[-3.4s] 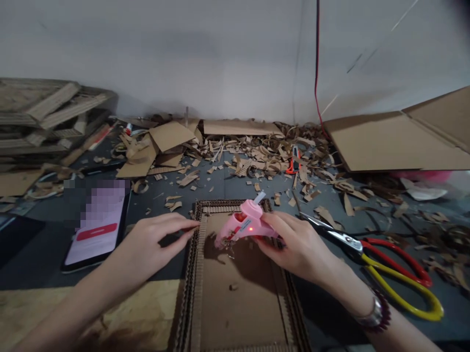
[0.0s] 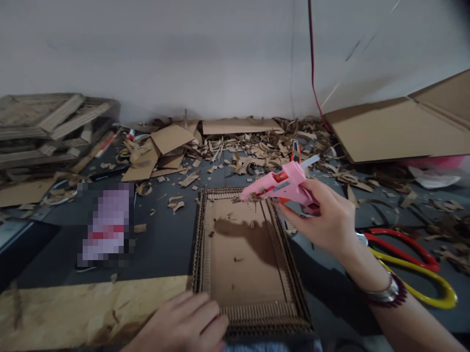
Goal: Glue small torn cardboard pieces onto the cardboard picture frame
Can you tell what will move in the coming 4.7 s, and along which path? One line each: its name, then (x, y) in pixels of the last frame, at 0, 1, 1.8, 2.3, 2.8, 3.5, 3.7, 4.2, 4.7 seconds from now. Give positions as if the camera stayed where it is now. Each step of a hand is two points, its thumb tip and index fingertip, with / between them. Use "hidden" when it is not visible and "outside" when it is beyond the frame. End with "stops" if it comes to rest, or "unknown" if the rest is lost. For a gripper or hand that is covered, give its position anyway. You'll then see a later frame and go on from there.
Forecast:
pink hot glue gun: (283, 187) (291, 176) (246, 227) (245, 239) (263, 211) (268, 202) (276, 195) (282, 209) (270, 215)
small torn cardboard piece: (216, 221) (220, 193) (210, 217) (212, 222) (219, 250) (220, 255) (220, 257) (218, 253) (218, 253)
small torn cardboard piece: (238, 259) (238, 259) hidden hidden hidden hidden hidden (240, 214) (219, 200)
right hand: (282, 200)/(290, 189) (287, 194)/(302, 182) (267, 230)/(257, 225) (270, 233)/(258, 234) (274, 216)/(273, 211) (280, 209)/(279, 202) (286, 206)/(288, 196) (293, 215)/(294, 205) (289, 225)/(287, 217)

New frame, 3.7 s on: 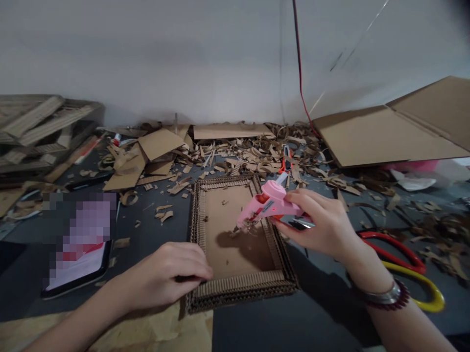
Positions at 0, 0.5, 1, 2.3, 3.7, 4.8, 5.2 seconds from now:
pink hot glue gun: (269, 203) (275, 218) (264, 224) (262, 235) (267, 207) (293, 200) (305, 223)
small torn cardboard piece: hidden (233, 224) (210, 210) (211, 220) (241, 263) stops
left hand: (206, 276)/(219, 286) (231, 236)/(237, 228) (205, 215)/(211, 209) (207, 225)/(212, 222) (240, 263)/(247, 270) (204, 222)/(209, 217) (209, 220)/(209, 210)
right hand: (280, 215)/(281, 205) (287, 224)/(288, 213) (283, 235)/(281, 227) (287, 234)/(278, 236) (285, 215)/(279, 206) (299, 216)/(306, 198) (329, 231)/(325, 225)

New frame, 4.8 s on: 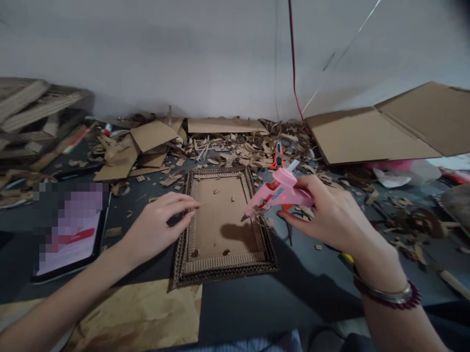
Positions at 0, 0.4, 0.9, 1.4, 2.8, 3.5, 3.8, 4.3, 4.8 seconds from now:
pink hot glue gun: (279, 193) (288, 214) (284, 218) (285, 218) (285, 187) stops
small torn cardboard piece: (233, 198) (233, 198) (233, 198) (233, 198) (232, 202) (260, 244) stops
left hand: (195, 213)/(200, 208) (200, 211)/(200, 202) (195, 205)/(199, 195) (209, 198)/(219, 192) (231, 204)/(236, 208) (257, 243)/(261, 250) (257, 244)/(259, 252) (256, 246)/(256, 252) (247, 220)/(251, 221)
right hand: (284, 208)/(291, 191) (309, 220)/(305, 215) (307, 225)/(299, 217) (310, 225)/(297, 218) (291, 202)/(294, 187) (291, 202)/(294, 186) (291, 203)/(294, 186) (289, 203)/(293, 186) (286, 206)/(294, 184)

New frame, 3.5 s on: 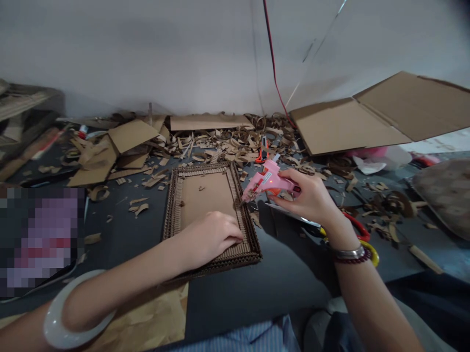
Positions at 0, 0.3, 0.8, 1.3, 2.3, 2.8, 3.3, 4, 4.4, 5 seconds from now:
pink hot glue gun: (267, 181) (268, 181) (268, 182) (268, 181) (264, 177) (262, 177) (259, 176) (257, 178) (261, 172) hidden
small torn cardboard piece: (201, 189) (201, 189) (201, 189) (201, 189) (202, 189) (202, 178) (202, 177) (210, 191) (223, 191) (231, 192)
left hand: (240, 239)/(245, 245) (241, 240)/(244, 247) (240, 241)/(241, 247) (229, 217)/(235, 217) (202, 189)/(205, 191) (201, 179)/(204, 179) (203, 176)/(204, 178) (209, 192)/(213, 193) (224, 192)/(227, 193) (230, 193)/(234, 194)
right hand: (273, 196)/(276, 180) (273, 196)/(275, 180) (271, 197)/(275, 180) (269, 199)/(276, 178) (269, 193)/(274, 180) (270, 190)/(270, 178) (269, 189)/(265, 176) (270, 190)/(263, 179) (270, 184)/(270, 174) unknown

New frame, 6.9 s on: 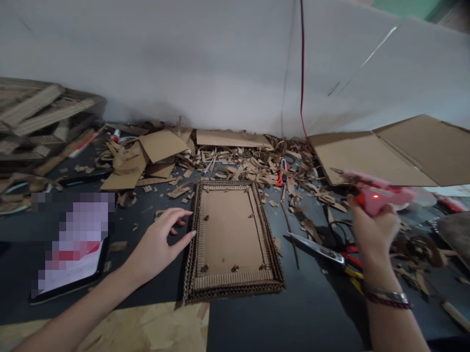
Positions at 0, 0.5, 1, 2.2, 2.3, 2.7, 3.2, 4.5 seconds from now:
pink hot glue gun: (375, 195) (339, 198) (331, 197) (311, 203) (311, 204) (311, 209) (314, 209) (310, 212)
left hand: (193, 231)/(194, 217) (188, 229)/(191, 214) (182, 230)/(191, 211) (180, 230)/(191, 213) (180, 229)/(191, 214) (181, 227)/(192, 213) (178, 228)/(190, 214) (162, 199)/(166, 201)
right hand: (348, 196)/(363, 207) (324, 201)/(328, 206) (322, 201)/(327, 211) (305, 210)/(305, 213) (303, 211)/(304, 215) (305, 217)/(303, 215) (308, 223)/(309, 211) (335, 275)/(336, 262)

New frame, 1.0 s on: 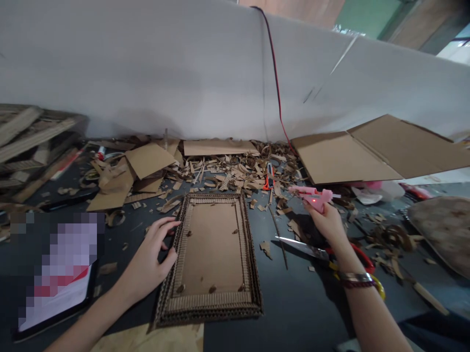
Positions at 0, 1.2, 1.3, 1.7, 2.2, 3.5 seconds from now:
pink hot glue gun: (314, 198) (298, 204) (297, 205) (298, 211) (300, 211) (297, 213)
left hand: (174, 246)/(182, 225) (173, 245)/(183, 228) (172, 245)/(183, 228) (173, 242)/(183, 227) (170, 244)/(182, 228) (152, 217)/(157, 218)
right hand: (305, 203)/(311, 212) (292, 212)/(292, 215) (290, 213)/(292, 217) (292, 219)/(291, 217) (294, 225)/(295, 213) (320, 272)/(322, 260)

